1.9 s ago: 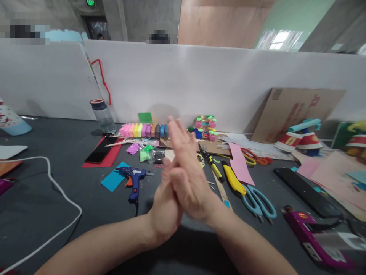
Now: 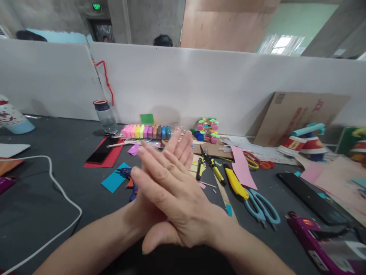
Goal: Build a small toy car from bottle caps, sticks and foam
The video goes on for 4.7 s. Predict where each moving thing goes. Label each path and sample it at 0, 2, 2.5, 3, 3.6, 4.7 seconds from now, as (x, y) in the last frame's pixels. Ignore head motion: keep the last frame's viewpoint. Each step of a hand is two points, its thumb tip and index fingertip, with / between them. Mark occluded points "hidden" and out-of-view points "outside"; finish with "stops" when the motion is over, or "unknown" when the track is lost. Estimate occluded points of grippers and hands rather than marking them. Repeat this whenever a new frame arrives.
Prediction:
dark green clay ball: hidden hidden (181, 168) (181, 166) (182, 162) (192, 159)
left hand: (156, 141)/(184, 134) (168, 146)/(185, 136) (174, 147)/(187, 134) (166, 144)/(187, 136) (180, 152)/(188, 142) (191, 154)/(190, 155)
right hand: (149, 236)/(139, 162) (166, 164)/(170, 128) (174, 151)/(176, 126) (171, 155)/(164, 137) (181, 165)/(181, 158) (188, 159)/(188, 158)

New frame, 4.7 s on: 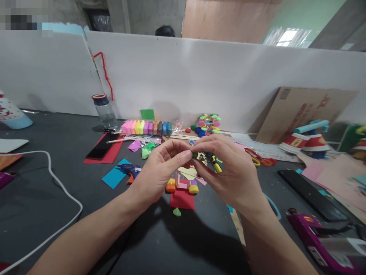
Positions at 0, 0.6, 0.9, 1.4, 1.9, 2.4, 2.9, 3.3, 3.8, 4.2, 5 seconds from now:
dark green clay ball: (195, 155) (195, 156) (195, 156) (195, 156) (194, 157) (197, 159) (213, 147) (207, 143) (209, 152) (212, 154) (190, 161)
small dark green clay piece: hidden hidden hidden hidden hidden hidden hidden (174, 149) (164, 199) hidden hidden
left hand: (195, 149)/(193, 151) (195, 150)/(192, 152) (195, 150)/(191, 153) (196, 153)/(191, 154) (194, 155)/(193, 151) (196, 158)/(191, 159) (189, 149)/(182, 153) (187, 153)/(177, 145) (170, 202)/(170, 199) (169, 204)/(170, 205) (147, 131)/(181, 123)
right hand: (191, 155)/(191, 154) (191, 156)/(191, 155) (192, 156)/(191, 153) (194, 159)/(193, 158) (194, 158)/(192, 157) (192, 160)/(191, 161) (211, 143)/(209, 145) (204, 149)/(206, 143) (203, 153)/(204, 146) (203, 154)/(201, 152) (159, 174)/(150, 141)

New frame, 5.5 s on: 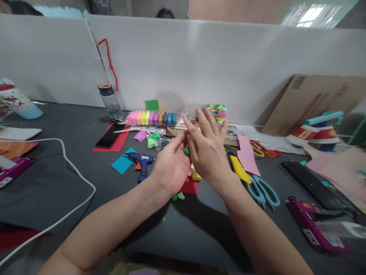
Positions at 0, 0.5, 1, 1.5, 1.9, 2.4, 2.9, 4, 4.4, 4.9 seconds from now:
dark green clay ball: (186, 151) (182, 145) (178, 139) hidden hidden hidden (177, 183) (178, 185) (179, 186) hidden
light green clay lump: (181, 196) (181, 196) (182, 195) (191, 188) (190, 186) (192, 187) (192, 187) (191, 188) (194, 190) hidden
left hand: (181, 133)/(193, 128) (187, 135)/(192, 128) (180, 125)/(187, 129) (201, 185)/(191, 180) (177, 198)/(173, 198) (186, 197)/(176, 192) (195, 189)/(191, 190) (195, 190)/(188, 190) (195, 191)/(188, 190) (190, 178)/(184, 181)
right hand: (189, 135)/(181, 120) (219, 140)/(208, 137) (182, 198)/(183, 199) (191, 189)/(187, 187) (189, 187)/(187, 185) (193, 189)/(192, 188) (193, 189)/(191, 187) (192, 190)/(190, 189) (193, 190)/(190, 192) (185, 194)/(180, 198)

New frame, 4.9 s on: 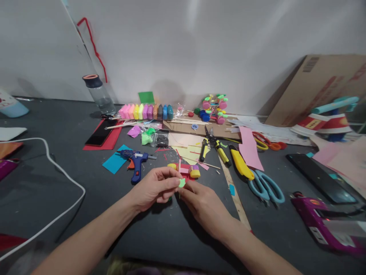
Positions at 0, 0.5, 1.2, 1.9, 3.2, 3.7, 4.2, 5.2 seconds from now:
dark green clay ball: hidden hidden hidden (182, 181) hidden hidden hidden (168, 173)
small light green clay ball: (182, 183) (186, 188) (194, 187) hidden hidden hidden hidden (160, 182)
left hand: (185, 180)/(180, 182) (183, 186)/(179, 190) (186, 192)/(186, 197) (185, 160)/(196, 171) (147, 151)/(167, 140) (151, 151)/(170, 142) (158, 148)/(171, 148) (152, 150)/(170, 145)
right hand: (182, 194)/(177, 198) (187, 189)/(186, 192) (192, 186)/(190, 188) (199, 190)/(189, 184) (146, 187)/(141, 152) (153, 175)/(147, 152) (148, 177)/(140, 159) (169, 174)/(167, 172)

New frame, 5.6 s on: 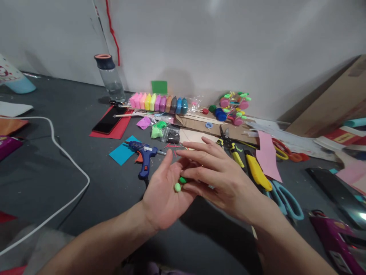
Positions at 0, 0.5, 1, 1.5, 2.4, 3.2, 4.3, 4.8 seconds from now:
dark green clay ball: (182, 180) (198, 168) (199, 169) (187, 159) (170, 145) (133, 129) (143, 132) (146, 133)
small light green clay ball: (177, 187) (179, 189) hidden hidden (160, 167) (135, 152) (142, 154) (144, 154)
left hand: (172, 148)/(195, 148) (201, 160)/(204, 168) (201, 162)/(197, 166) (203, 163)/(196, 164) (168, 135)/(170, 143) (128, 122)/(133, 125) (141, 125)/(141, 130) (144, 124)/(145, 130)
right hand: (183, 183)/(181, 177) (201, 170)/(192, 163) (200, 169)/(197, 170) (198, 170)/(196, 174) (193, 181)/(187, 184) (176, 139)/(179, 144) (158, 121)/(160, 116) (162, 118)/(163, 114)

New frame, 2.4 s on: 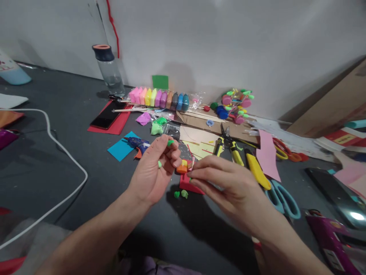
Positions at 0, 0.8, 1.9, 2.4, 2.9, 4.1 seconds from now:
dark green clay ball: (170, 142) (132, 124) (143, 127) (145, 129) (164, 140) hidden
small light green clay ball: (160, 164) (134, 148) (141, 150) (143, 151) (157, 160) (139, 228)
left hand: (169, 131)/(171, 139) (128, 117)/(132, 120) (140, 121)/(141, 125) (144, 120)/(145, 125) (166, 126)/(165, 139) unknown
right hand: (193, 179)/(187, 181) (176, 136)/(179, 141) (158, 116)/(160, 112) (162, 113)/(164, 110) (165, 137)/(165, 136) (131, 180)/(137, 128)

